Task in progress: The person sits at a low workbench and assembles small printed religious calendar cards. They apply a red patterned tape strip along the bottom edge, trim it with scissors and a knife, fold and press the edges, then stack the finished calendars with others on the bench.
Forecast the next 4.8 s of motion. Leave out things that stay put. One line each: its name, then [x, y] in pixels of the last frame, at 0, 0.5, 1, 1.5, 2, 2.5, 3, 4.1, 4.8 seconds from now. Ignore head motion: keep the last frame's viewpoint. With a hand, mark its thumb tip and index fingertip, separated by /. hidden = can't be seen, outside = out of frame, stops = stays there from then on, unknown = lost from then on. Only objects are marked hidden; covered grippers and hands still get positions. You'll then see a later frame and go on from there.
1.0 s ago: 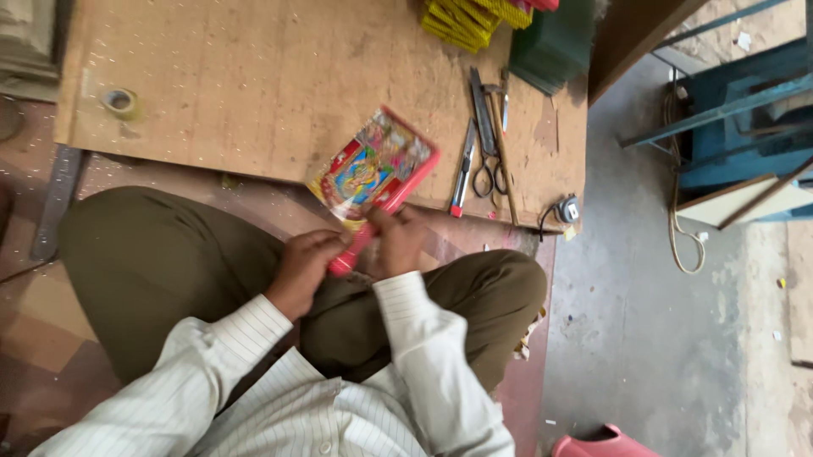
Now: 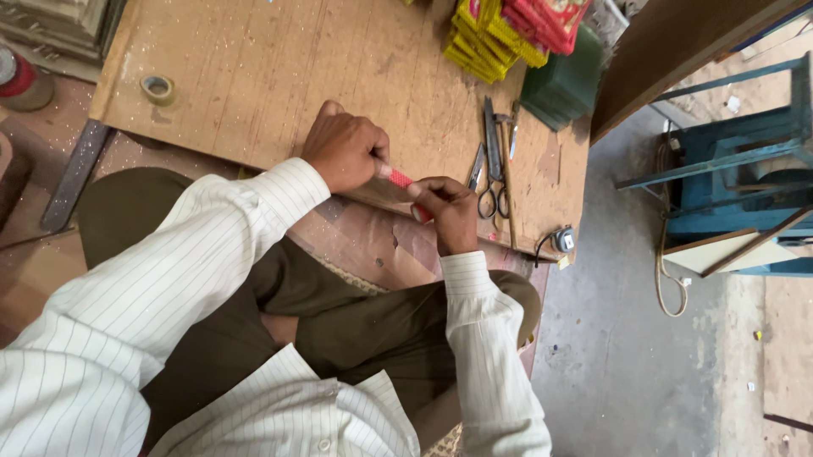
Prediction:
colorful religious calendar card with red edging: [393, 184] [390, 187] [380, 181] [356, 157] [345, 164] [364, 178] [365, 167] [367, 162] [366, 169]
red patterned tape roll: [423, 212] [418, 211] [427, 200] [428, 199] hidden hidden hidden hidden [371, 242]
left hand: [389, 172]/[378, 166] [391, 169]/[377, 167] [387, 159]/[379, 163] [327, 129]/[324, 131] [328, 120]/[325, 129] [357, 161]/[360, 156] [334, 146]/[333, 132] [338, 114]/[331, 102] [339, 209]/[337, 212]
right hand: [410, 188]/[412, 187] [415, 182]/[415, 186] [382, 190]/[385, 170] [380, 187]/[382, 169] [387, 175]/[386, 162] [387, 178]/[384, 162] [408, 187]/[410, 177] [418, 182]/[415, 172] [386, 210]/[374, 210]

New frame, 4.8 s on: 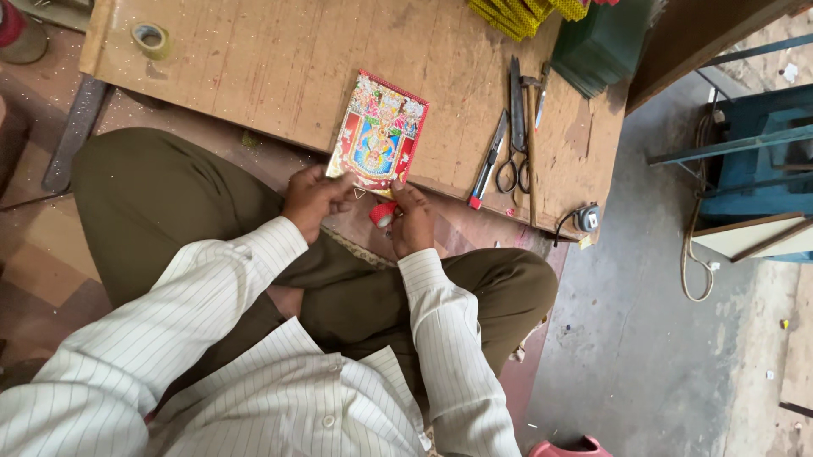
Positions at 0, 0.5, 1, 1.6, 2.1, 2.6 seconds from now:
red patterned tape roll: [382, 215] [381, 211] [373, 208] [306, 168] hidden hidden
left hand: [349, 178]/[348, 181] [360, 198]/[349, 201] [365, 224]/[371, 210] [327, 174]/[308, 167] [329, 178]/[320, 166] [331, 170]/[322, 167]
right hand: [399, 181]/[386, 180] [399, 177]/[391, 175] [395, 178]/[388, 179] [400, 180]/[391, 180] [393, 207]/[403, 195] [397, 200]/[402, 194]

